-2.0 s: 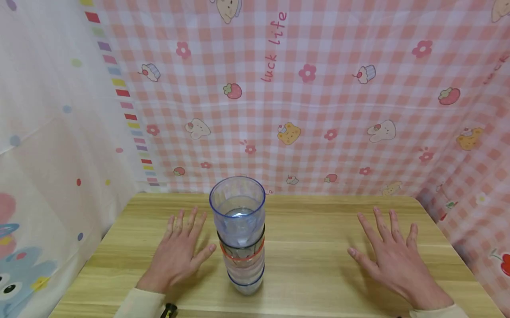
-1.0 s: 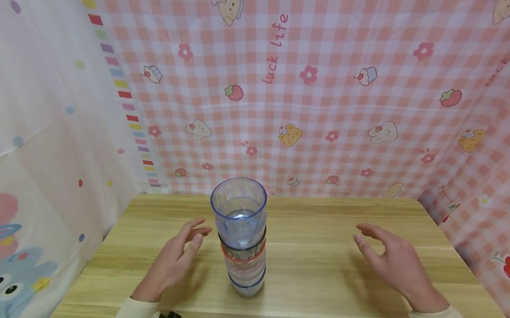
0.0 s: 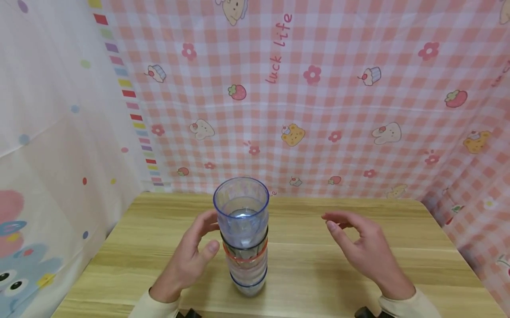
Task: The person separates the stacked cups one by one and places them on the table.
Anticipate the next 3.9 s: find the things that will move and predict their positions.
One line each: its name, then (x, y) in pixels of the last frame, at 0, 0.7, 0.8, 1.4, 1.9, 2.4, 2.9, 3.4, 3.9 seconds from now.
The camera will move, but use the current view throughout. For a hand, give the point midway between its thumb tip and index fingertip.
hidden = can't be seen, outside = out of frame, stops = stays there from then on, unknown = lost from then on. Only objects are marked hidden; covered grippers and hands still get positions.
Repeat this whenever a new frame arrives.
blue transparent cup: (242, 211) (242, 211) (242, 211) (242, 211) (242, 211) (243, 211) (243, 206) (244, 192) (263, 183)
left hand: (223, 219) (229, 216) (230, 215) (241, 215) (244, 215) stops
right hand: (322, 217) (295, 213) (289, 215) (271, 209) (261, 205) (247, 206) (247, 203) (249, 192) (267, 183)

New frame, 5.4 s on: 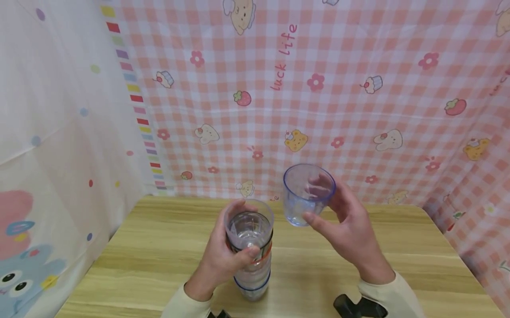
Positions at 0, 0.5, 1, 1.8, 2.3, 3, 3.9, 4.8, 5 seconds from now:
blue transparent cup: (307, 193) (311, 201) (320, 204) (332, 217) (340, 222) (349, 228) (361, 228) (378, 222) (379, 222)
right hand: (306, 193) (310, 200) (319, 203) (331, 214) (338, 221) (346, 226) (358, 227) (379, 222) (380, 221)

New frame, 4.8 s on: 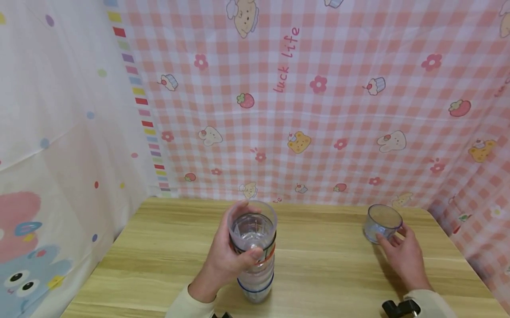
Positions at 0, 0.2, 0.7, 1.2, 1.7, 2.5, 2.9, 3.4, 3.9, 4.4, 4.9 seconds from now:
left hand: (253, 220) (252, 220) (253, 222) (255, 226) stops
right hand: (383, 224) (384, 223) (389, 221) (384, 216) (368, 211) (333, 211) (317, 215) (298, 217) (281, 220) (268, 222) (259, 223)

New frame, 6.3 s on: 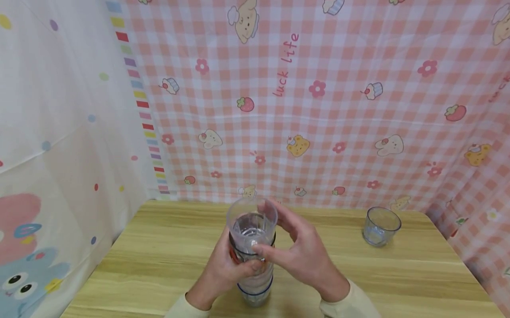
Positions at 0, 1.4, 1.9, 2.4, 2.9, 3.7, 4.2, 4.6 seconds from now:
clear colorless cup: (253, 224) (275, 205) (295, 203) (307, 207) (321, 212) (327, 220) (331, 225) (335, 228)
right hand: (259, 220) (282, 200) (299, 197) (309, 201) (321, 204) (328, 213) (331, 219) (335, 221)

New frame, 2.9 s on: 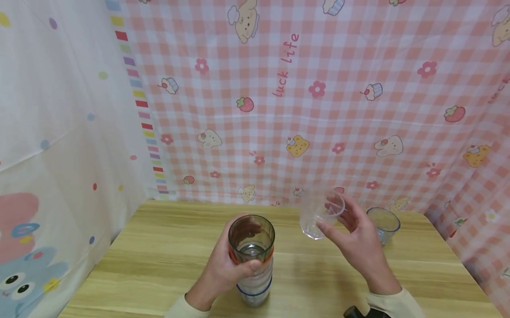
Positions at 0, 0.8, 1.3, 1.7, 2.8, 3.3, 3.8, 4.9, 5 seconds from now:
clear colorless cup: (320, 212) (326, 221) (330, 226) (334, 229) (345, 229) stops
right hand: (320, 204) (327, 213) (330, 219) (335, 222) (345, 224) (345, 225) (342, 227) (350, 237) (349, 238)

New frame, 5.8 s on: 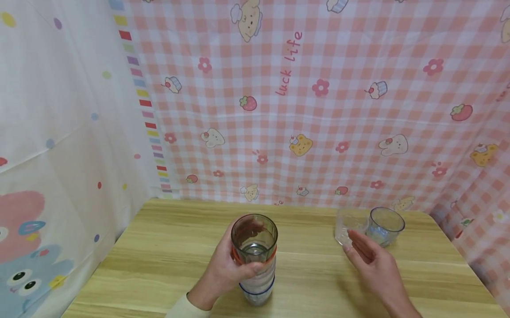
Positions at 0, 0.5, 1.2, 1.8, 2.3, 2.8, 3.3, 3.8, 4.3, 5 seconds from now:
smoky gray transparent cup: (255, 238) (255, 238) (255, 238) (255, 238) (255, 238) (254, 240) (255, 240) (255, 237) (257, 232) (262, 224)
left hand: (259, 235) (259, 235) (259, 237) (260, 241) stops
right hand: (342, 233) (331, 231) (310, 230) (289, 229) (273, 230) (263, 233) (257, 234) (258, 232) (260, 226) (266, 219)

